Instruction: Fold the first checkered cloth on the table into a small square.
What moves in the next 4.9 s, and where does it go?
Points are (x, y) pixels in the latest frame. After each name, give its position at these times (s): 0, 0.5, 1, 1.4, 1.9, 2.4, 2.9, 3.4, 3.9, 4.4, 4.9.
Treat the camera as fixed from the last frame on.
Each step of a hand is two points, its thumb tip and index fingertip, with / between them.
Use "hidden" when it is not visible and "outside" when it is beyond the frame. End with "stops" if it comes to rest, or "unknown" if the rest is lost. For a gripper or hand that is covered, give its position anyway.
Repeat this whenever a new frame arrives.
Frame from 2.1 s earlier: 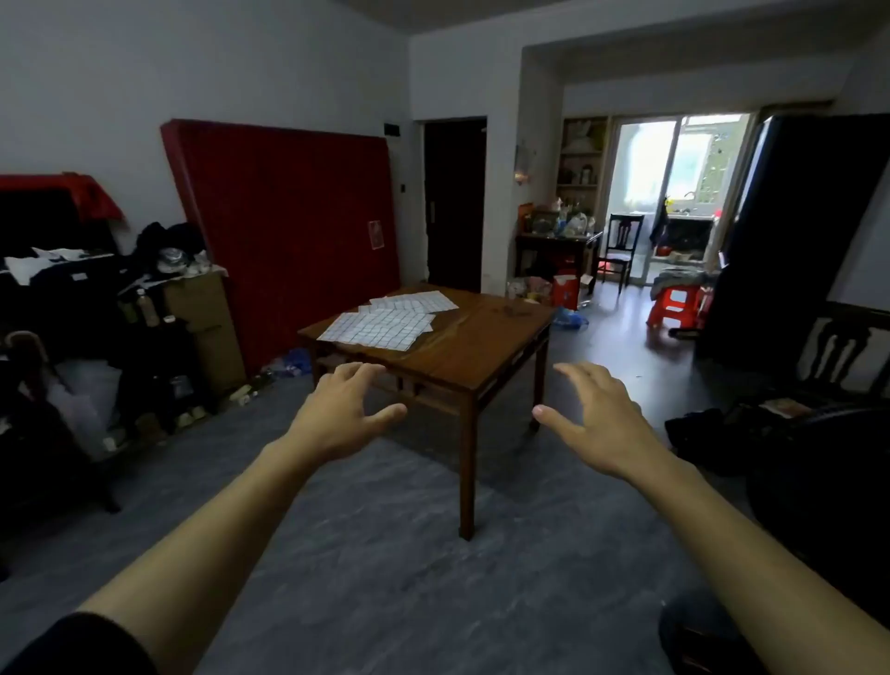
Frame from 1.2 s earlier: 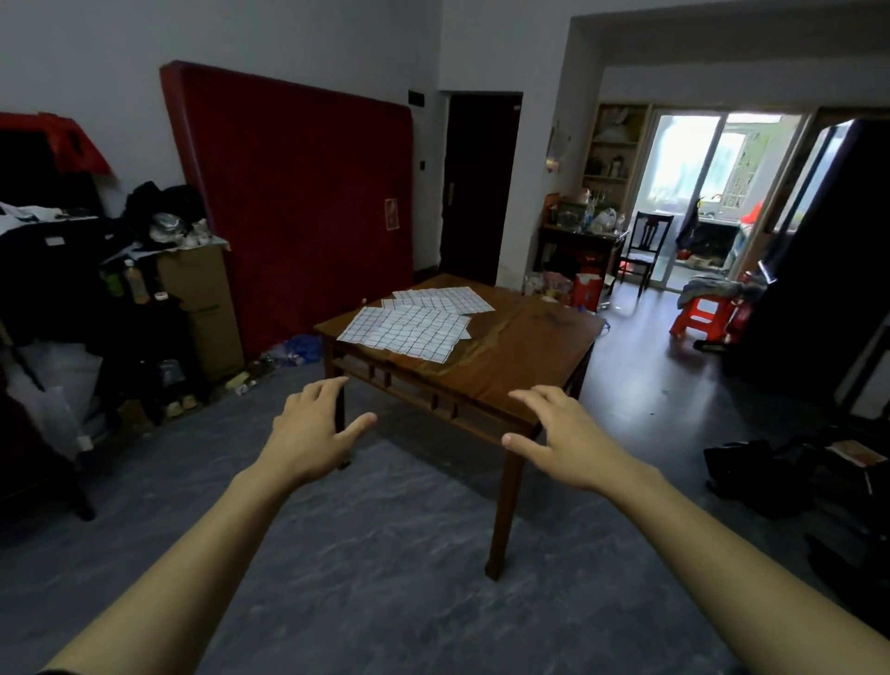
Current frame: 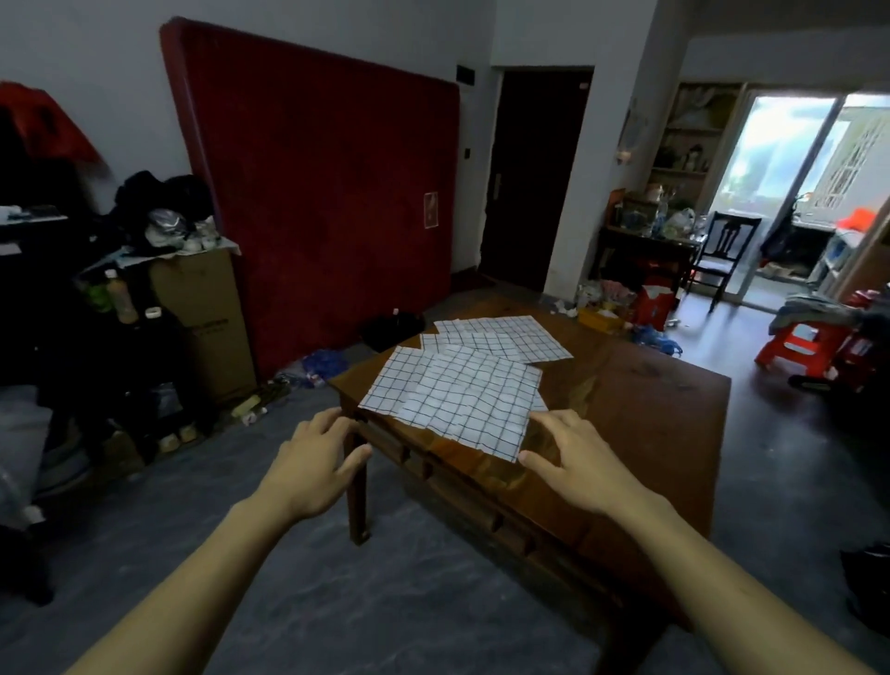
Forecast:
left hand: (368, 444)/(359, 425) (322, 400)/(318, 388) (388, 376)/(384, 369) (415, 386)/(419, 381) (425, 403)/(434, 403) (422, 421)/(434, 410) (410, 429)/(422, 417) (432, 397)/(428, 400) (424, 373)/(425, 368) (401, 358)/(404, 356) (385, 355)/(390, 355)
right hand: (518, 449)/(528, 406) (420, 396)/(434, 372) (448, 372)/(459, 363) (460, 399)/(473, 398) (444, 413)/(460, 408) (440, 424)/(458, 422) (453, 438)/(465, 427) (448, 437)/(468, 418) (470, 400)/(469, 397) (465, 391)/(464, 388) (455, 391)/(451, 394)

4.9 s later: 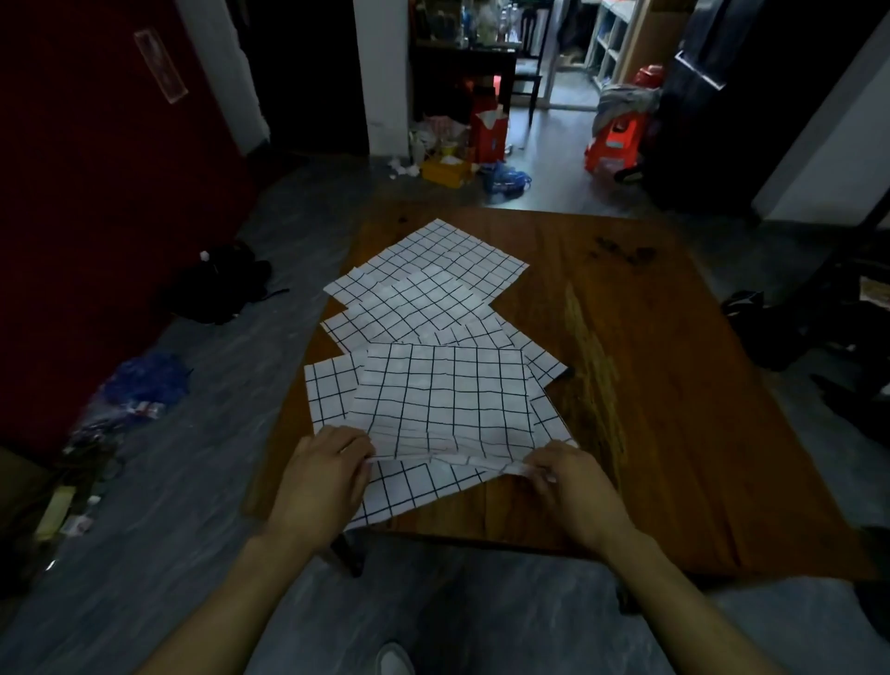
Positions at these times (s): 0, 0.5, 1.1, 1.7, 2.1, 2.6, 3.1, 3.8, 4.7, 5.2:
left hand: (363, 466)/(370, 459) (345, 416)/(346, 415) (365, 367)/(364, 377) (384, 409)/(387, 383) (409, 479)/(424, 454) (413, 512)/(426, 478) (416, 506)/(423, 469) (409, 494)/(421, 460) (363, 512)/(381, 492) (334, 491)/(351, 474)
right hand: (530, 469)/(523, 477) (518, 427)/(515, 423) (498, 386)/(495, 386) (493, 414)/(494, 390) (503, 457)/(509, 434) (505, 509)/(515, 474) (506, 497)/(511, 471) (527, 473)/(518, 459) (469, 509)/(471, 483) (437, 504)/(449, 476)

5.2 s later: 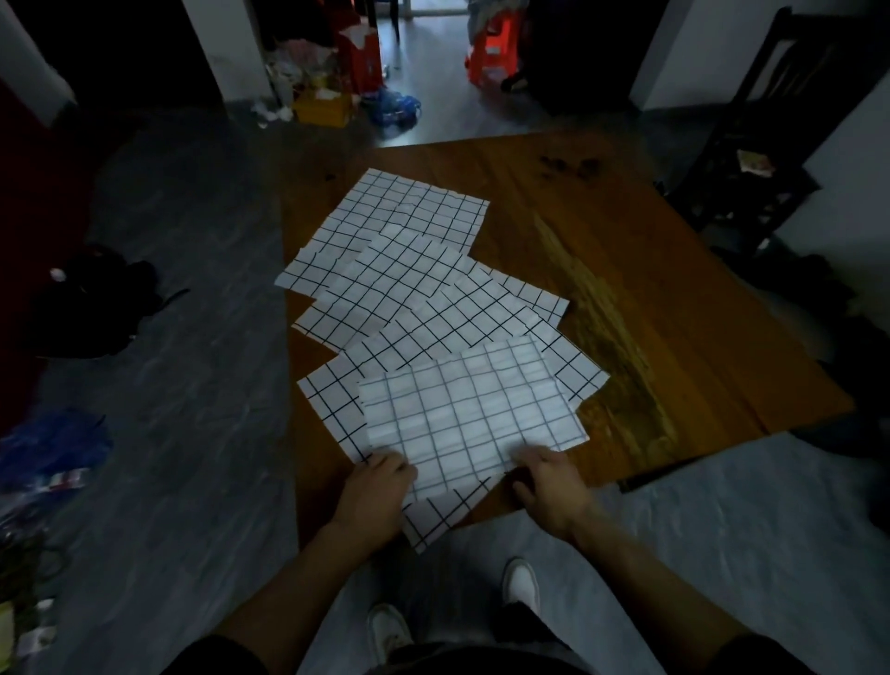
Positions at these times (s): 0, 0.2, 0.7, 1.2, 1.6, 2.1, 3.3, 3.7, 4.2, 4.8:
left hand: (402, 508)/(412, 483) (395, 499)/(411, 476) (460, 438)/(451, 442) (415, 386)/(413, 380) (409, 358)/(400, 359) (438, 371)/(430, 365) (419, 365)/(416, 367) (446, 423)/(432, 413) (444, 412)/(443, 392) (433, 416)/(432, 395)
right hand: (515, 481)/(512, 448) (493, 493)/(497, 455) (476, 461)/(472, 436) (541, 372)/(536, 375) (561, 367)/(552, 345) (617, 347)/(603, 339) (526, 358)/(526, 356) (547, 385)/(530, 381) (514, 379)/(515, 366) (520, 365)/(520, 356)

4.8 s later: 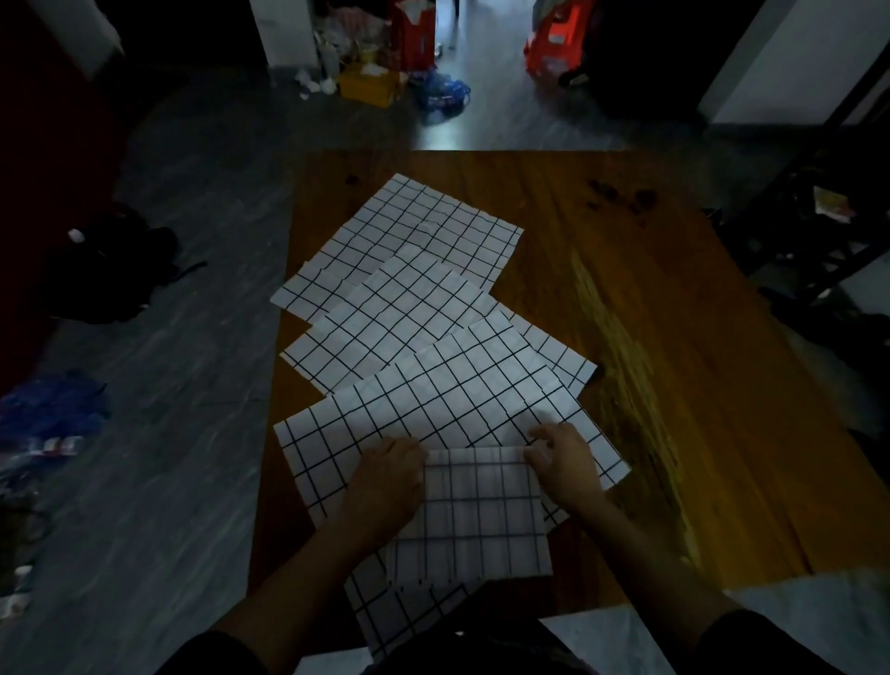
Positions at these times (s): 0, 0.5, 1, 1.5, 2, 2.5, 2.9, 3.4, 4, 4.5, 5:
left hand: (417, 491)/(421, 465) (450, 481)/(448, 438) (456, 429)/(443, 442) (449, 420)/(439, 435) (421, 390)/(427, 397) (400, 339)/(413, 344) (415, 347)/(438, 350) (439, 364)/(435, 351) (447, 364)/(449, 367) (622, 399)/(634, 398) outside
right hand: (527, 446)/(529, 432) (482, 456)/(482, 446) (503, 430)/(513, 439) (499, 388)/(505, 393) (524, 392)/(527, 390) (516, 429)/(507, 363) (457, 372)/(462, 331) (436, 373)/(446, 377) (565, 416)/(556, 422) (781, 480)/(772, 478) outside

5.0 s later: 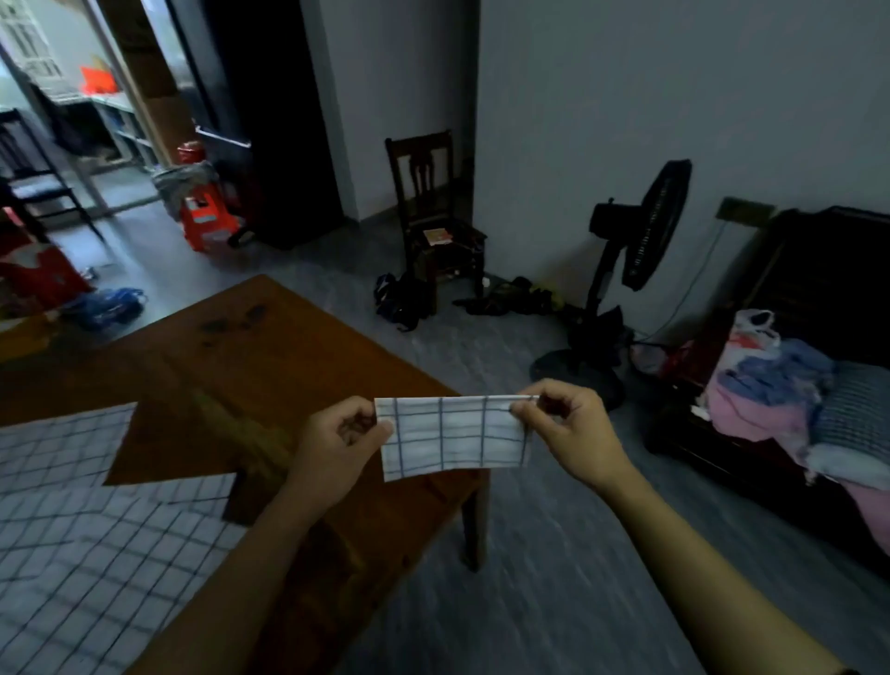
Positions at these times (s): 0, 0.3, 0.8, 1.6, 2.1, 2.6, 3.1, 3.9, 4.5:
left hand: (390, 425)/(391, 423) (516, 371)/(516, 372) (595, 278)/(594, 279) (525, 209)/(525, 210) (443, 199)/(444, 201) (368, 196)/(370, 202) (318, 191)/(319, 192) (225, 207)/(223, 209) (222, 243)/(224, 245)
right hand: (515, 406)/(513, 409) (629, 378)/(629, 380) (690, 276)/(688, 276) (578, 189)/(580, 190) (484, 179)/(486, 179) (393, 184)/(397, 185) (326, 177)/(331, 177) (231, 220)/(235, 218) (206, 237)/(211, 238)

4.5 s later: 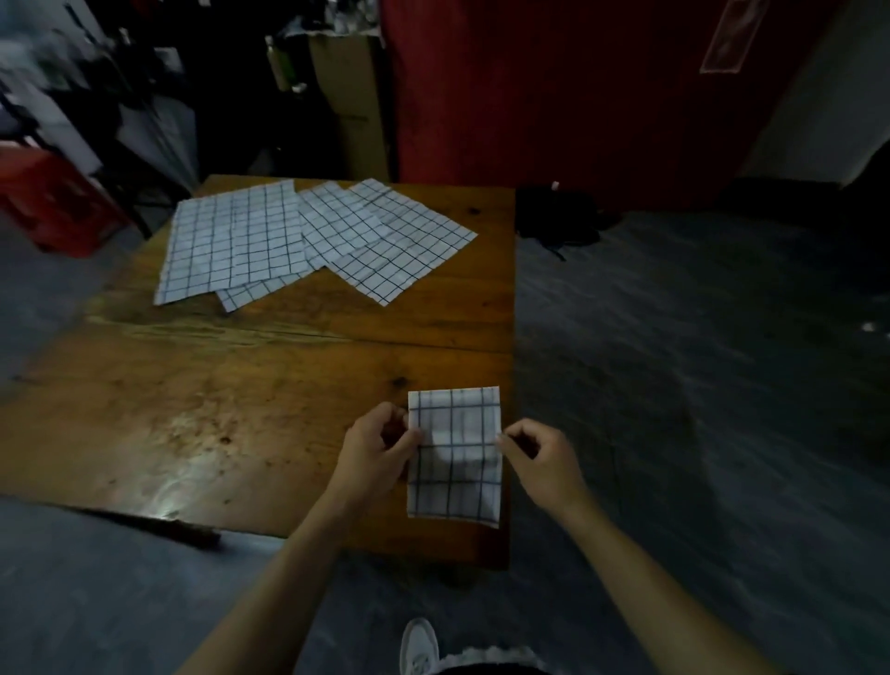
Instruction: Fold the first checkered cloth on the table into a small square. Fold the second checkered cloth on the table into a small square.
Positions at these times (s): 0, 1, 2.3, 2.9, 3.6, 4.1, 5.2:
left hand: (418, 429)/(412, 427) (424, 516)/(431, 478) (708, 367)/(709, 338) (702, 234)/(685, 221) (620, 155)/(607, 146) (588, 120)/(573, 118) (471, 60)/(455, 61)
right hand: (497, 437)/(496, 447) (461, 516)/(461, 473) (872, 385)/(876, 353) (788, 247)/(792, 226) (669, 141)/(669, 127) (628, 99)/(622, 87) (488, 54)/(477, 49)

